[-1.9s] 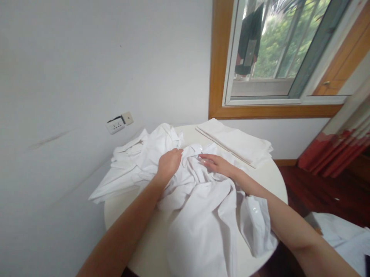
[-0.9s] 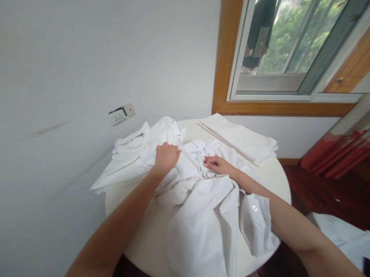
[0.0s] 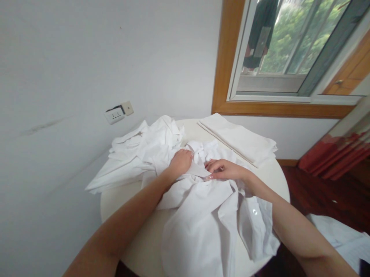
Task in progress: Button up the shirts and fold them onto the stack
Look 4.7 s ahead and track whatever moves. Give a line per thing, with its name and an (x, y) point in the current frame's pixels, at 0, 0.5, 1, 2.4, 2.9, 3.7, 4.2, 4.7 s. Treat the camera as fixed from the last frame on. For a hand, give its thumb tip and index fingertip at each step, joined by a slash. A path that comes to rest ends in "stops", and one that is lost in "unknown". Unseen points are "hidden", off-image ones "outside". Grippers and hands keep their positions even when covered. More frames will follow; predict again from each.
white button-up shirt: (203, 202) (203, 203) (208, 206) (217, 211) (213, 211) (212, 211) (209, 206) (209, 207)
left hand: (191, 156)/(191, 156) (194, 160)/(191, 152) (196, 168)/(193, 157) (197, 174)/(194, 162) (195, 182)/(196, 172) (192, 163)/(196, 158) (195, 160)/(193, 152) (194, 161)/(195, 154)
right hand: (208, 180)/(211, 182) (206, 169)/(206, 175) (213, 169)/(210, 157) (214, 181)/(208, 172) (212, 165)/(208, 161) (216, 160)/(213, 158) (203, 162)/(205, 152) (208, 162)/(207, 155)

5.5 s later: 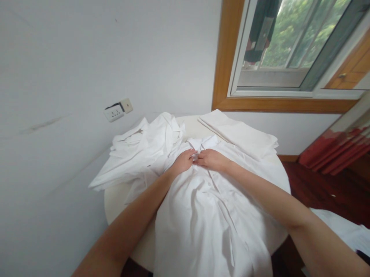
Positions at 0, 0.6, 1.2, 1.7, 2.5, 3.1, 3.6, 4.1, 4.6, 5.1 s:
left hand: (191, 158)/(198, 153) (196, 161)/(199, 153) (196, 164)/(195, 153) (193, 174)/(194, 161) (196, 150)/(196, 148) (199, 150)/(199, 143) (195, 146)/(196, 144) (199, 153)/(201, 147) (197, 157)/(198, 152) (179, 157)/(174, 159)
right hand: (198, 165)/(194, 165) (208, 152)/(202, 149) (204, 167)/(202, 166) (208, 161)/(207, 154) (208, 149)/(205, 147) (208, 147)/(206, 146) (215, 136)/(215, 137) (207, 149)/(205, 146) (203, 157)/(202, 152) (204, 159)/(203, 153)

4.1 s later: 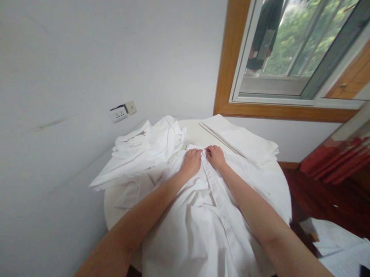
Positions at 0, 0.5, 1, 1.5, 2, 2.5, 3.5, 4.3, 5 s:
left hand: (200, 157)/(202, 151) (197, 161)/(199, 156) (180, 160)/(175, 162) (177, 152)/(171, 150) (191, 156)/(194, 155) (194, 172)/(191, 160) (204, 164)/(203, 155) (203, 166)/(200, 155) (201, 164)/(200, 156)
right hand: (207, 153)/(206, 150) (204, 161)/(203, 156) (205, 163)/(204, 156) (207, 163)/(205, 157) (205, 163)/(204, 157) (206, 163)/(205, 157) (218, 163)/(217, 154) (218, 166)/(218, 159) (208, 156)/(206, 153)

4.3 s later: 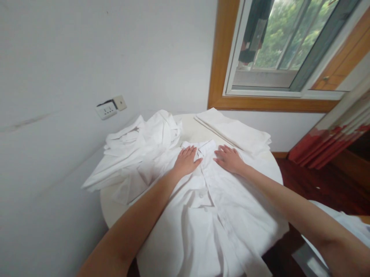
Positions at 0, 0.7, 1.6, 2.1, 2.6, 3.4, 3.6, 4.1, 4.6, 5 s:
left hand: (201, 159)/(196, 148) (199, 157)/(197, 149) (194, 151)/(196, 150) (196, 152)/(199, 149) (195, 151)/(200, 151) (197, 151)/(199, 148) stops
right hand: (215, 159)/(215, 152) (205, 149)/(202, 147) (204, 146)/(202, 145) (205, 149)/(203, 144) (201, 149)/(202, 152) stops

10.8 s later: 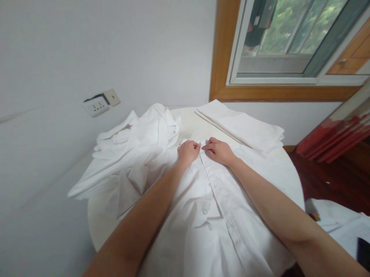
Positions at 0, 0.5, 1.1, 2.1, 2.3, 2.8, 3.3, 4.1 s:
white button-up shirt: (208, 206) (208, 206) (207, 205) (208, 205) (209, 205) (208, 203) (207, 197) (206, 193)
left hand: (199, 145)/(198, 147) (200, 145)/(198, 148) (198, 149)/(199, 146) (195, 141)/(193, 146) (197, 147)/(196, 144) (201, 150)/(198, 139) (201, 145)/(198, 136) (200, 147)/(202, 143)
right hand: (209, 150)/(202, 149) (204, 148)/(206, 145) (206, 147)/(203, 145) (212, 139)/(211, 143) (213, 143)/(214, 145) (211, 142)/(212, 142) (210, 139)/(211, 139) (208, 134)/(209, 134)

